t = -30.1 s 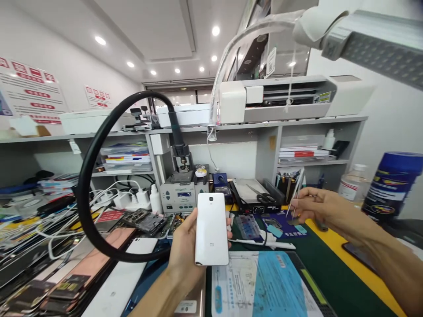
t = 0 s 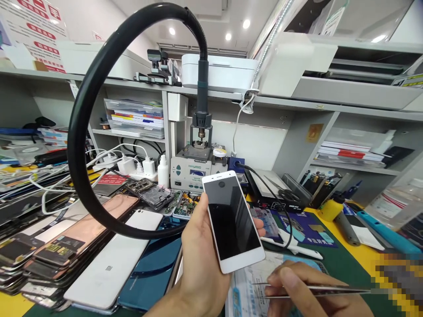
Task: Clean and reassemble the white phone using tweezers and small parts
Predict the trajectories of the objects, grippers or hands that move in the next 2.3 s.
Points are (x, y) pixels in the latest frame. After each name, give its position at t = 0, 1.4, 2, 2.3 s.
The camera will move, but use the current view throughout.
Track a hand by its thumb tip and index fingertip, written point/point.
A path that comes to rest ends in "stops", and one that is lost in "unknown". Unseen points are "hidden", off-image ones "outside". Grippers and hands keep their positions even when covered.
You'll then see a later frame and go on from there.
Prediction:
white Xiaomi phone: (233, 221) (238, 216) (239, 221) (242, 224)
metal tweezers: hidden hidden (342, 257) (333, 259)
left hand: (210, 195)/(246, 202) (215, 191)/(248, 186) (224, 194)/(248, 196) (228, 195)/(257, 205)

